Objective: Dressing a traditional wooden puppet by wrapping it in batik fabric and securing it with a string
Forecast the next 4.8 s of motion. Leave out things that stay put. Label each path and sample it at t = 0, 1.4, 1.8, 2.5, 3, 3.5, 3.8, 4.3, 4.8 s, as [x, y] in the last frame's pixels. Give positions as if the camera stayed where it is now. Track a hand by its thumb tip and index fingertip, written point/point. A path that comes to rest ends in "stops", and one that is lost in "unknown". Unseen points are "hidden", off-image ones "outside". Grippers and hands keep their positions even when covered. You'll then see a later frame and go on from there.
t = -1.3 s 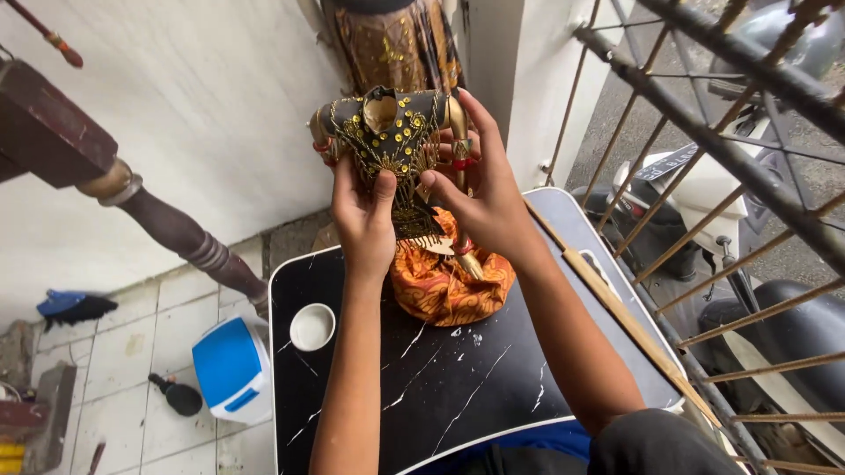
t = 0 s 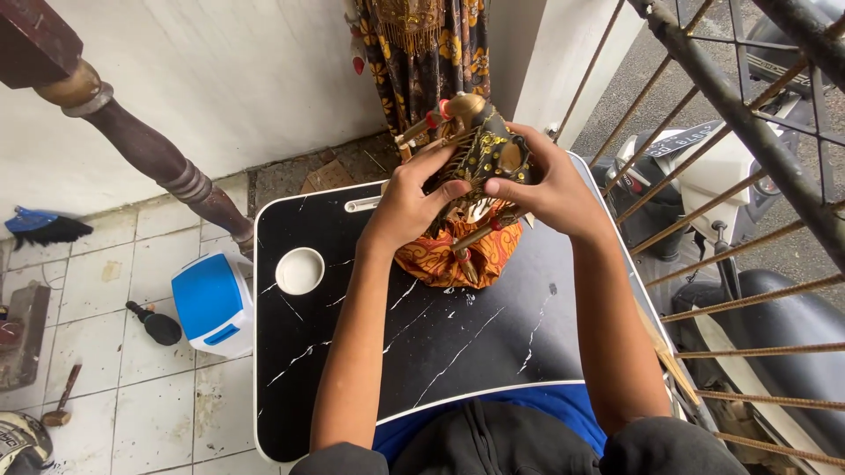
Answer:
wooden puppet torso with gold arms and beaded black vest: [478, 165] [519, 158] [531, 160] [526, 155] [523, 156] [522, 156] [514, 161] [513, 151] [517, 145]
left hand: [471, 182]/[470, 137] [459, 150]/[456, 127] [464, 112]/[459, 100] [472, 167]/[473, 128] [476, 150]/[473, 116] [506, 165]/[506, 121] [499, 166]/[495, 123] [497, 161]/[494, 115] [514, 156]/[512, 104]
right hand: [478, 190]/[493, 126] [572, 151]/[566, 115] [590, 155]/[582, 119] [588, 149]/[575, 116] [572, 160]/[571, 125] [508, 180]/[511, 132] [522, 200]/[535, 145] [496, 174]/[519, 123] [496, 180]/[524, 105]

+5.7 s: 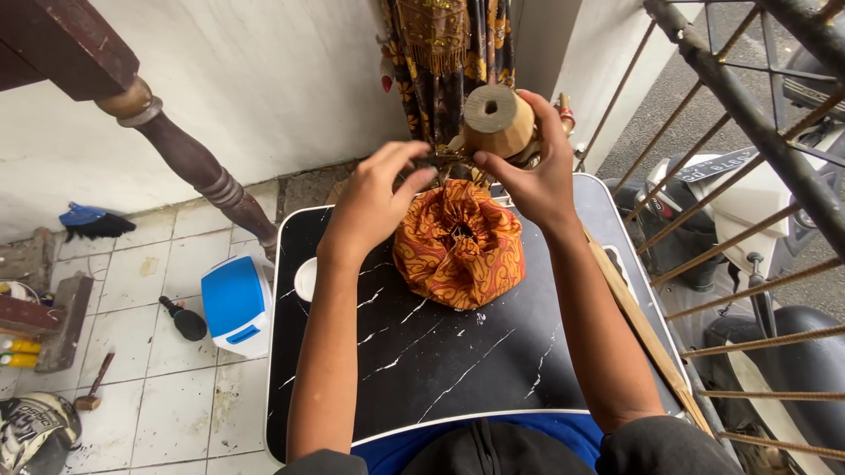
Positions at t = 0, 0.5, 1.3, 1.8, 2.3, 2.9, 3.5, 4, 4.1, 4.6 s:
wooden puppet torso with gold arms and beaded black vest: [499, 132] [506, 129] [531, 133] [533, 128] [573, 118] [593, 129] [510, 163] [490, 174] [499, 179] [521, 189]
orange batik fabric: [458, 245] [458, 245] [458, 245] [458, 245] [458, 245] [463, 246] [431, 145] [488, 117] [502, 131] [500, 166]
left hand: [433, 174]/[431, 148] [420, 184]/[425, 168] [450, 191]/[449, 178] [445, 182]/[448, 171] [476, 180]/[465, 155] [447, 217]/[433, 216] [391, 130]/[387, 137] [469, 134]/[456, 133] [500, 173]/[472, 142] [458, 157]/[461, 122]
right hand: [472, 159]/[518, 93] [477, 150]/[537, 96] [494, 149]/[563, 106] [501, 145]/[576, 101] [537, 135]/[625, 92] [553, 145]/[621, 95] [482, 187]/[518, 130] [467, 195]/[487, 148] [473, 190]/[496, 149] [482, 185]/[499, 151]

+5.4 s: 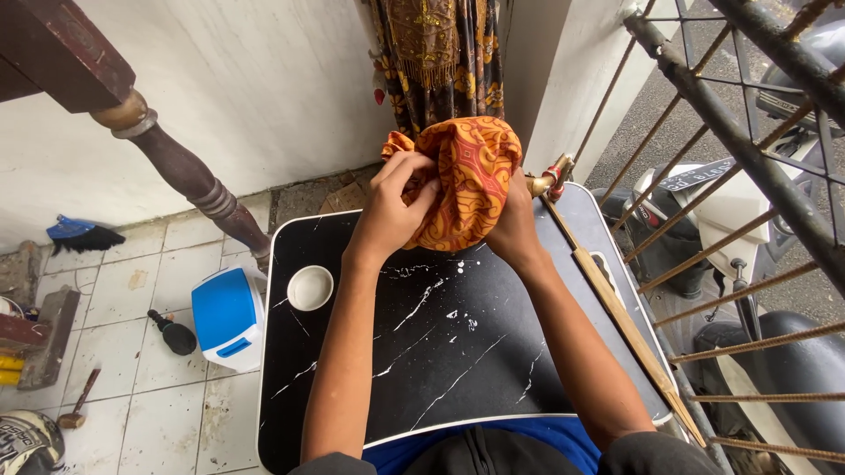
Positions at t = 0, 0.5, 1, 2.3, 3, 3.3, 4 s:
wooden puppet torso with gold arms and beaded black vest: [532, 185] [536, 185] [419, 175] [439, 191] [459, 191] [459, 193] [453, 154]
orange batik fabric: [459, 182] [458, 190] [438, 189] [434, 227] [435, 224] [441, 224] [433, 172]
thin white string: hidden hidden hidden [428, 223] [428, 223] [434, 222] [422, 175]
left hand: [437, 183]/[435, 164] [443, 195]/[443, 162] [422, 187]/[424, 152] [454, 205]/[428, 161] [446, 224]/[432, 195] [439, 225]/[431, 202] [420, 180]/[415, 169]
right hand: [456, 198]/[471, 161] [471, 195]/[476, 159] [510, 190]/[494, 156] [443, 228]/[455, 155] [449, 216]/[467, 156] [448, 214]/[466, 158] [444, 178]/[464, 124]

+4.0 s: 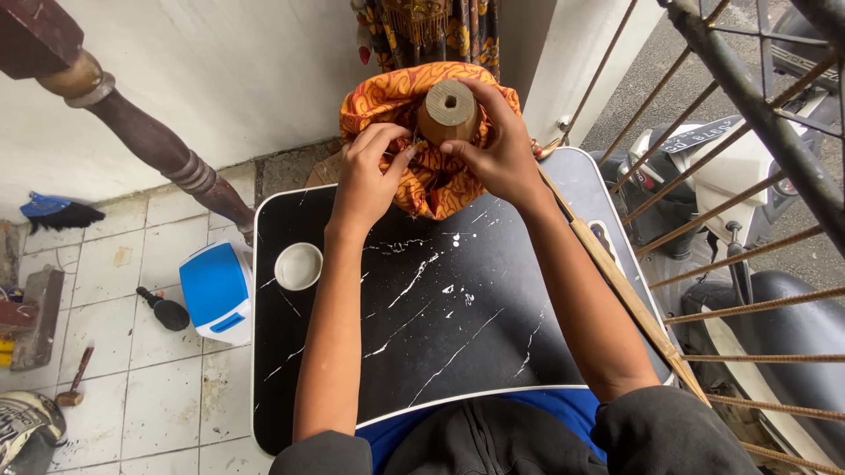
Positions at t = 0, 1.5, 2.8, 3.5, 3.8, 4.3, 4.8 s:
wooden puppet torso with gold arms and beaded black vest: [449, 116] [447, 8] [441, 168] [445, 168] [444, 167] [441, 165] [443, 154]
orange batik fabric: [426, 137] [437, 52] [429, 198] [440, 193] stops
thin white string: [415, 141] hidden [389, 199] [421, 211] [421, 215] [429, 208] [427, 200]
left hand: [412, 147]/[407, 134] [422, 57]/[420, 41] [408, 197]/[394, 184] [429, 224]/[427, 225] [431, 226]/[427, 224] [433, 207]/[427, 208] [408, 215]/[414, 216]
right hand: [439, 144]/[461, 81] [433, 52]/outside [438, 195]/[453, 136] [438, 208]/[430, 199] [433, 204]/[432, 203] [433, 208]/[433, 208] [453, 201]/[457, 203]

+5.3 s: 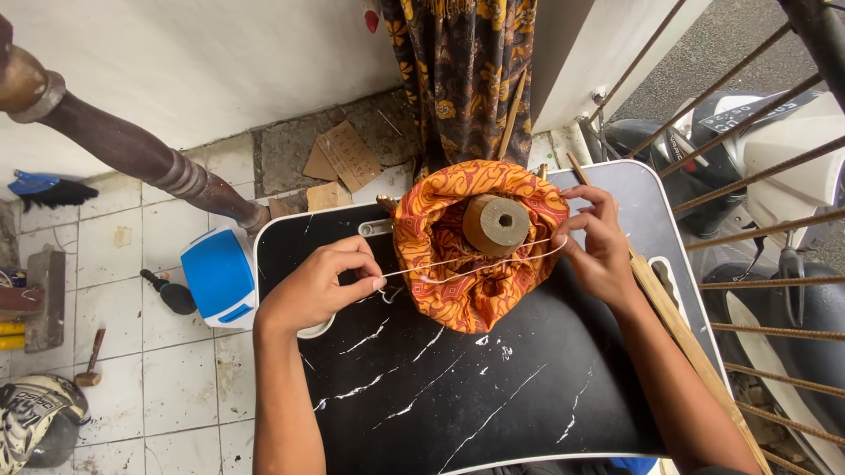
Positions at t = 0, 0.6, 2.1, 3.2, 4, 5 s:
thin white string: [475, 263] [521, 250] [500, 259] [495, 244] [511, 248] [505, 238]
left hand: [378, 286]/[379, 288] [472, 262]/[451, 249] [466, 256]/[457, 277] [491, 255]/[466, 241] [471, 241]/[466, 258] [460, 239]/[459, 254]
right hand: [552, 234]/[553, 237] [576, 233]/[571, 238] [530, 241]/[541, 259] [539, 242]/[535, 216] [544, 227]/[548, 239] [551, 214]/[558, 228]

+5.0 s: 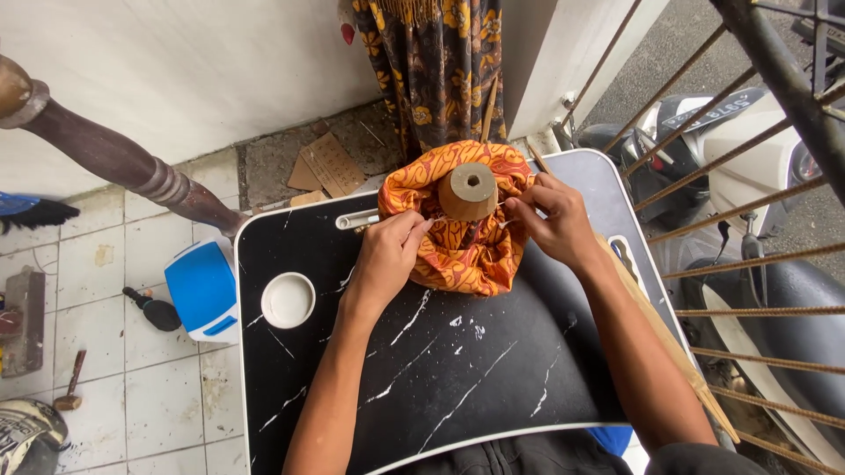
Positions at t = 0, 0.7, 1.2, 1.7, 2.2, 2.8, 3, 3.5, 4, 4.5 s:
thin white string: [469, 222] [488, 250] [483, 226] [486, 225] [490, 229] [493, 227] [488, 231] [490, 231] [487, 235] [495, 235]
left hand: [426, 223]/[426, 237] [484, 266]/[470, 273] [488, 242]/[484, 257] [499, 243]/[492, 251] [494, 242]/[496, 245] [494, 243]/[478, 210] [478, 251]/[476, 227] [477, 245]/[476, 226] [480, 233]/[476, 215] [512, 185]/[533, 158]
right hand: [510, 199]/[517, 212] [500, 236]/[493, 239] [479, 243]/[473, 234] [481, 245]/[476, 240] [489, 241]/[484, 250] [508, 224]/[499, 232] [504, 227]/[493, 230] [501, 230]/[491, 234] [496, 236]/[486, 243] [497, 236]/[489, 243]

